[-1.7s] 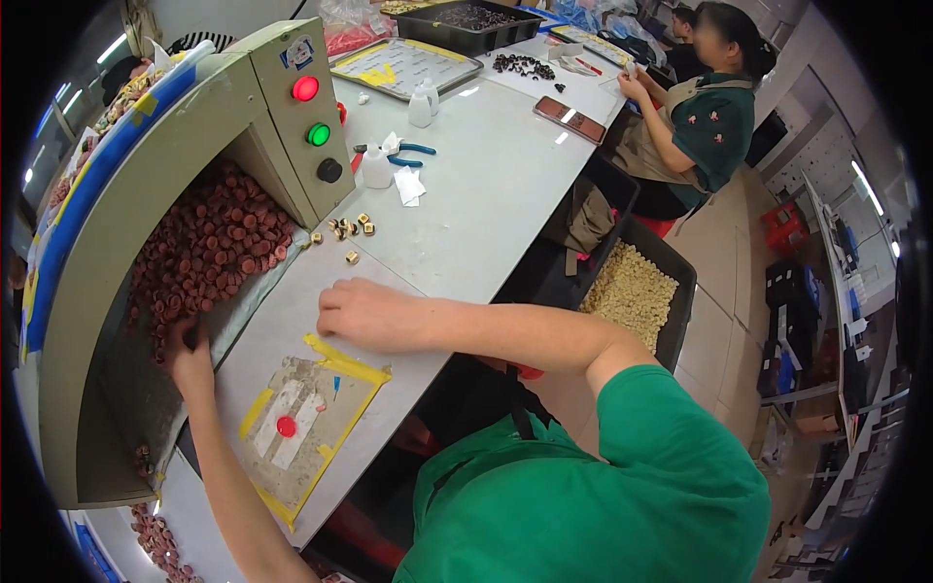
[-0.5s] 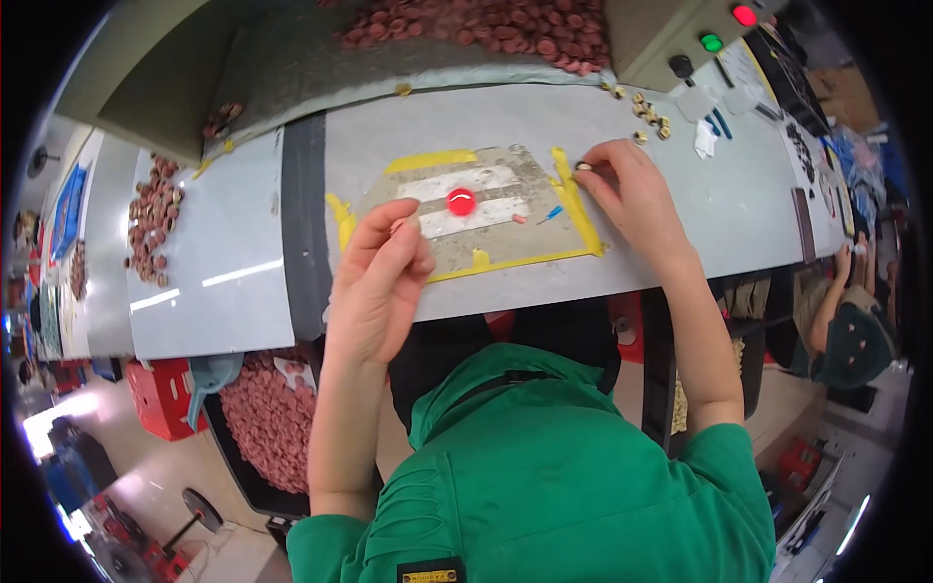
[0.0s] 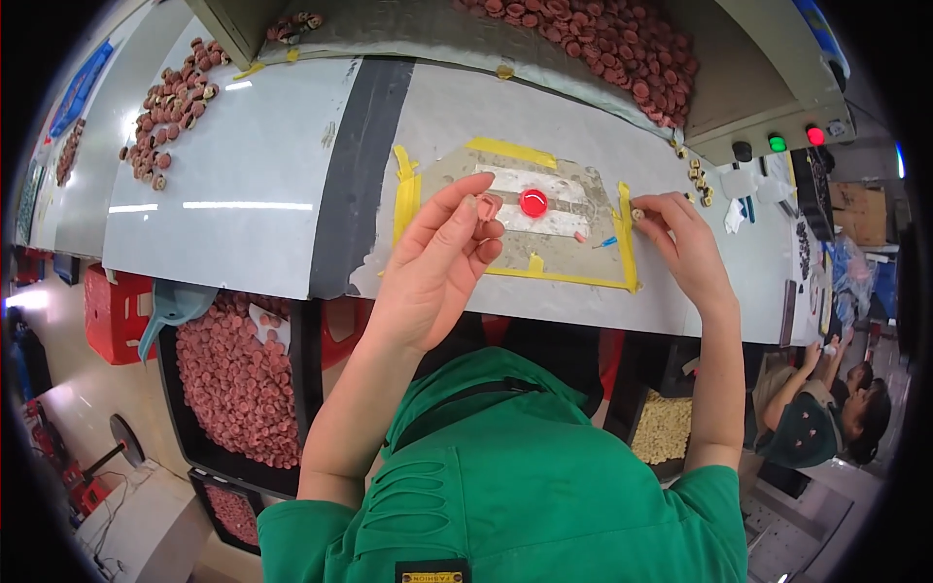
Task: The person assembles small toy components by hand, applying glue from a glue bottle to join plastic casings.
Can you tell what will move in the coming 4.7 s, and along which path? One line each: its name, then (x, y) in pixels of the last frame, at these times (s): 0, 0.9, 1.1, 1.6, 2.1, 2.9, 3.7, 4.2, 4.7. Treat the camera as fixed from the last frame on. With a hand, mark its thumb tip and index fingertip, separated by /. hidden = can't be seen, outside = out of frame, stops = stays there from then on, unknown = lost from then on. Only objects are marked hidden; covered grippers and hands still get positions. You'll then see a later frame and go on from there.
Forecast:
pink plastic cap casing: (487, 207) (501, 208) (501, 211) (511, 214) (536, 243) (569, 275) hidden hidden hidden
cream and black toy head: (637, 214) (534, 199) (537, 201) (524, 214) (549, 245) (560, 271) hidden hidden hidden
cream and black toy head: (687, 195) (687, 195) (687, 195) (687, 195) (687, 195) (687, 195) (687, 195) (673, 209) (648, 213)
left hand: (462, 208)/(488, 177) (484, 214)/(500, 180) (482, 211)/(500, 185) (507, 227)/(511, 200) (519, 234)/(502, 176) (554, 250)/(564, 218) (462, 212)/(464, 165) (476, 62)/(478, 41) (529, 40)/(521, 19)
right hand: (652, 221)/(646, 207) (556, 216)/(549, 198) (554, 215)/(551, 196) (533, 233)/(531, 208) (530, 270)/(537, 235) (575, 283)/(556, 254) (619, 254)/(613, 218) (683, 220)/(681, 206) (665, 224)/(661, 210)

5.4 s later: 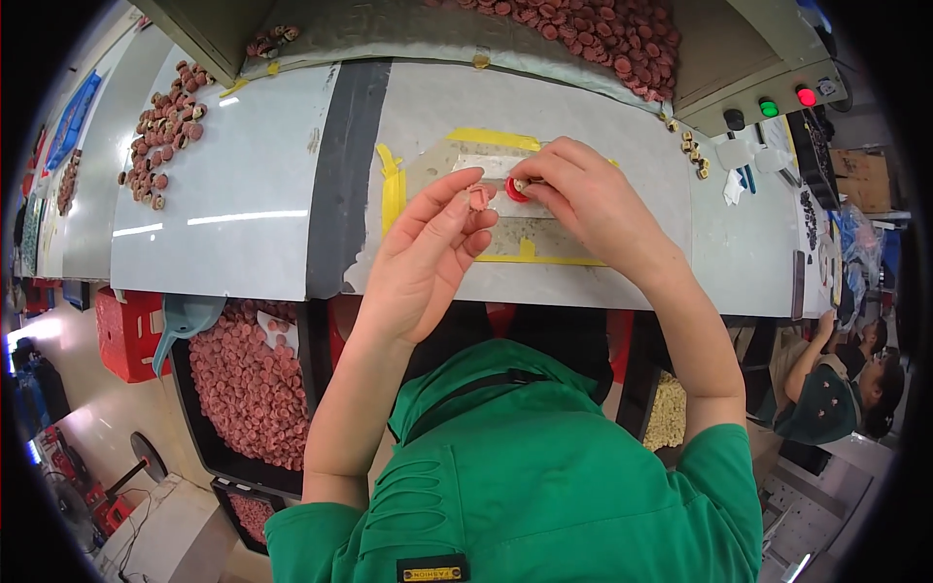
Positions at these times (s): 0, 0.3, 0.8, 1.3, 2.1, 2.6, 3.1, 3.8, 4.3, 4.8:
pink plastic cap casing: (478, 198) (481, 193) (486, 196) (501, 199) (542, 223) (566, 238) hidden hidden hidden hidden
cream and black toy head: (519, 184) (518, 184) (524, 184) (512, 203) (542, 226) (559, 240) (372, 150) hidden hidden hidden
pink plastic cap casing: hidden hidden hidden hidden hidden hidden hidden hidden (470, 152) (465, 182)
cream and black toy head: hidden hidden hidden hidden hidden hidden hidden (703, 180) (618, 168) (637, 184)
left hand: (461, 200)/(478, 172) (462, 197)/(479, 166) (468, 199)/(484, 172) (492, 211)/(499, 182) (569, 244)/(550, 186) (554, 227)/(553, 184) (384, 163)/(383, 135) (561, 37)/(569, 20) (473, 166)/(471, 121) (444, 188)/(462, 159)
right hand: (543, 190)/(532, 175) (540, 192)/(531, 178) (547, 192)/(536, 177) (521, 221)/(524, 198) (549, 280)/(552, 246) (578, 247)/(560, 232) (663, 200)/(661, 169) (696, 172)/(701, 162) (640, 189)/(634, 173) (646, 195)/(643, 177)

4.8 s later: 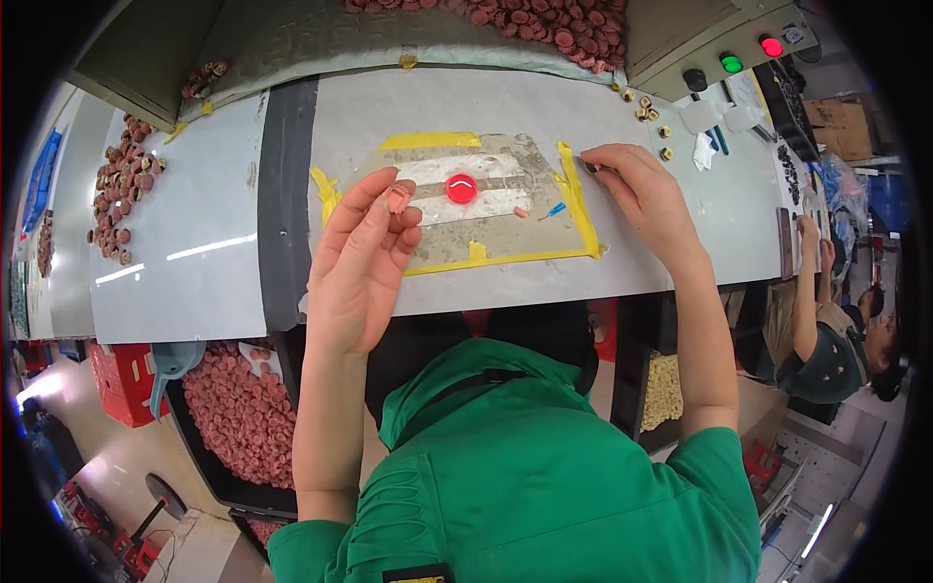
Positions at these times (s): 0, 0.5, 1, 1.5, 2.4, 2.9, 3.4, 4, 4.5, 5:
pink plastic cap casing: (397, 198) (390, 200) (393, 200) (409, 202) (436, 217) (436, 218) (444, 247) (463, 236) hidden hidden
cream and black toy head: (590, 166) (586, 170) (462, 189) (457, 185) (445, 218) (444, 219) (449, 227) (454, 237) hidden hidden
cream and black toy head: (666, 153) (666, 153) (666, 153) (666, 153) (666, 153) (666, 153) (666, 153) (666, 153) (648, 155) (626, 157)
left hand: (373, 210)/(392, 173) (365, 209)/(385, 171) (367, 210)/(390, 173) (390, 214)/(405, 178) (422, 226)/(434, 194) (422, 226)/(431, 193) (455, 239)/(426, 165) (437, 226)/(446, 178) (187, 179)/(183, 166) (372, 24)/(369, 3)
right hand: (602, 176)/(596, 157) (606, 178)/(602, 161) (482, 196)/(480, 175) (482, 191)/(469, 174) (456, 235)/(456, 206) (445, 243)/(447, 202) (458, 266)/(445, 234) (476, 247)/(442, 231) (666, 148)/(664, 126) (663, 155)/(661, 139)

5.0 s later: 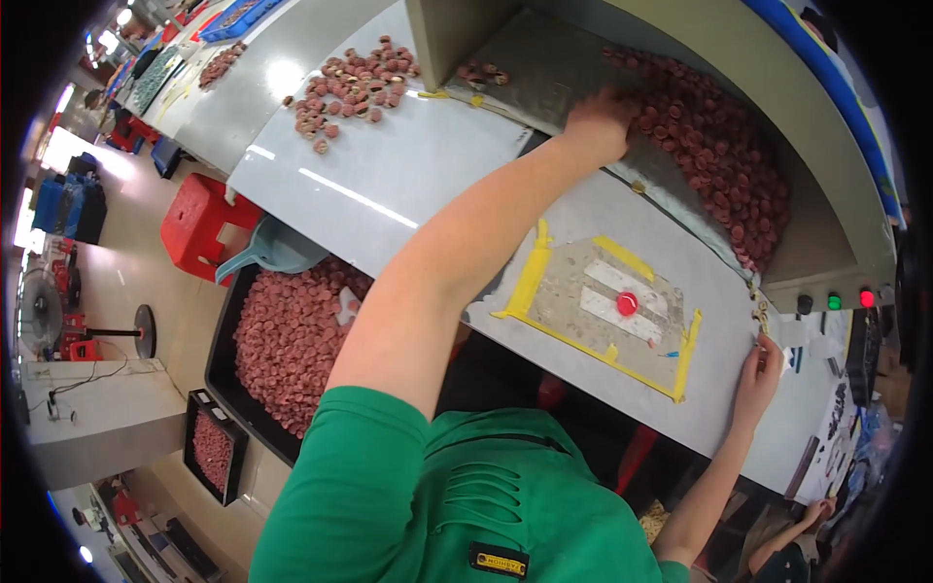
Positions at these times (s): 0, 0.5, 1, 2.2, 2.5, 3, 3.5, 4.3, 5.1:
pink plastic cap casing: hidden hidden hidden hidden (599, 276) (602, 279) (603, 278) (616, 287) (620, 322)
cream and black toy head: (736, 337) (724, 333) (710, 323) (714, 317) (650, 291) (633, 296) (633, 296) (628, 291) (633, 326)
left hand: (625, 127)/(631, 108) (607, 111)/(610, 104) (585, 105)/(597, 90) (576, 274)/(598, 250) (585, 271)/(607, 252) (587, 272)/(609, 253) (591, 270)/(614, 257) (606, 297)/(616, 280) (611, 312)/(609, 251)
right hand: (758, 348)/(764, 335) (719, 341)/(724, 333) (715, 342)/(716, 325) (705, 332)/(708, 318) (651, 303)/(656, 280) (639, 307)/(647, 282) (643, 309)/(646, 297) (632, 308)/(633, 289) (612, 338)/(627, 312)

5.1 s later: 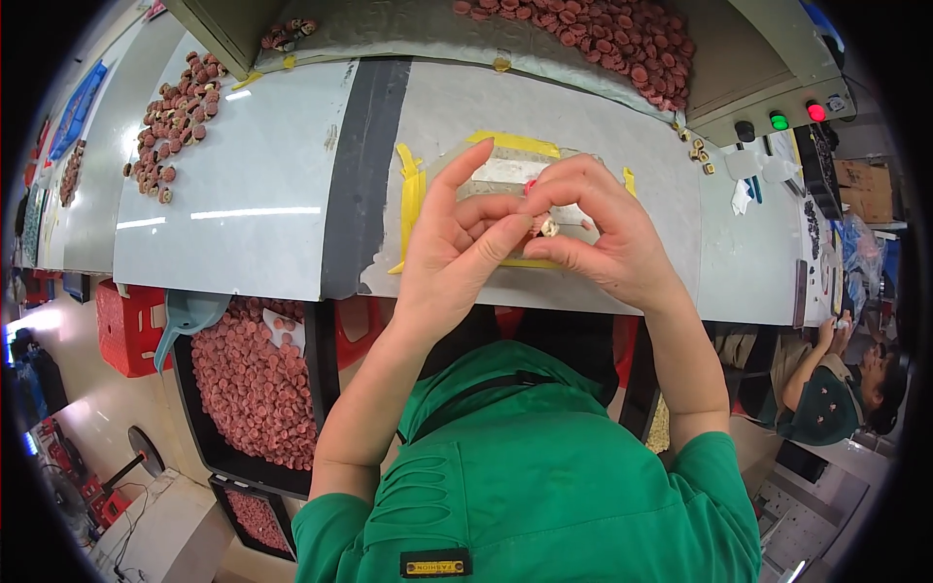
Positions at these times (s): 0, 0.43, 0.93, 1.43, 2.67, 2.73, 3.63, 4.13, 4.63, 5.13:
pink plastic cap casing: (536, 226) (557, 237) (579, 250) hidden hidden hidden hidden hidden hidden hidden
cream and black toy head: (548, 227) (559, 237) (571, 248) hidden hidden hidden hidden hidden hidden hidden
cream and black toy head: (709, 168) (709, 168) (709, 168) (709, 168) (654, 193) (650, 194) (551, 189) (541, 194) (539, 189) (545, 185)
left hand: (519, 219)/(490, 152) (586, 250)/(578, 195) (575, 232)/(572, 196) (384, 136)/(392, 114) (548, 59)/(574, 50) (541, 54)/(568, 43) (490, 191)/(500, 155) (482, 182)/(499, 153) (476, 181)/(499, 156) (488, 191)/(490, 154)
right hand: (534, 248)/(539, 210) (566, 273)/(561, 236) (596, 255)/(572, 239) (670, 191)/(664, 182) (665, 208)/(664, 188) (664, 207)/(661, 188) (572, 197)/(572, 181) (560, 202)/(558, 188) stops

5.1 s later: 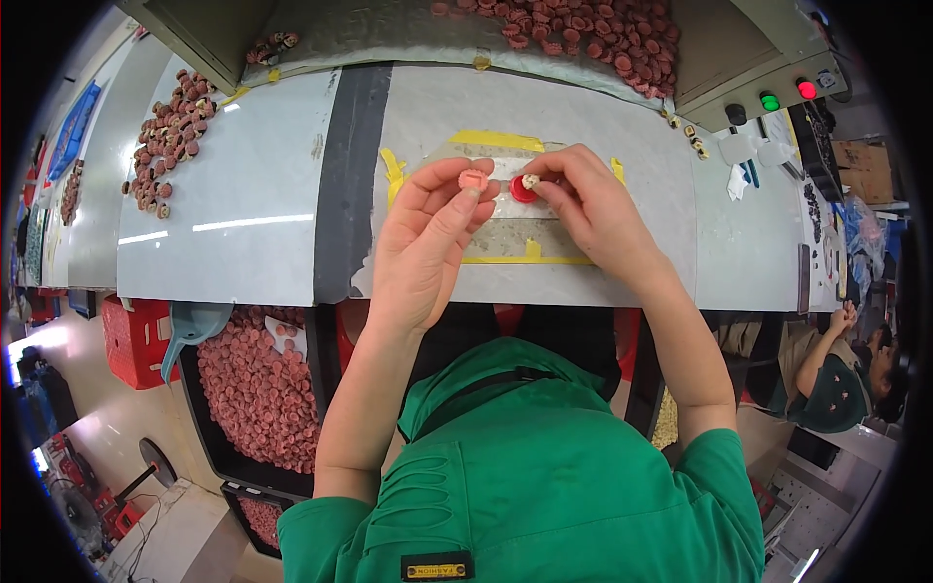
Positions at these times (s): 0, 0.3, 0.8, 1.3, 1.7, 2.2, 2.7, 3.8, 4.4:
pink plastic cap casing: (472, 181) (482, 188) (477, 186) (502, 206) (521, 220) (540, 226) hidden hidden hidden
cream and black toy head: (529, 181) (532, 175) (488, 182) (510, 204) (531, 219) (541, 225) hidden hidden hidden
left hand: (467, 190)/(469, 153) (461, 192)/(480, 165) (462, 189)/(483, 165) (483, 196)/(493, 160) (528, 216)/(505, 151) (526, 204)/(535, 174) (511, 223)/(518, 181) (485, 73)/(484, 67) (513, 197)/(525, 172)
right hand: (545, 191)/(543, 176) (552, 185)/(539, 164) (506, 200)/(500, 178) (505, 223)/(512, 183) (518, 237)/(522, 206) (558, 232)/(535, 211) (586, 214)/(563, 205) (646, 172)/(639, 161) (649, 192)/(644, 180)

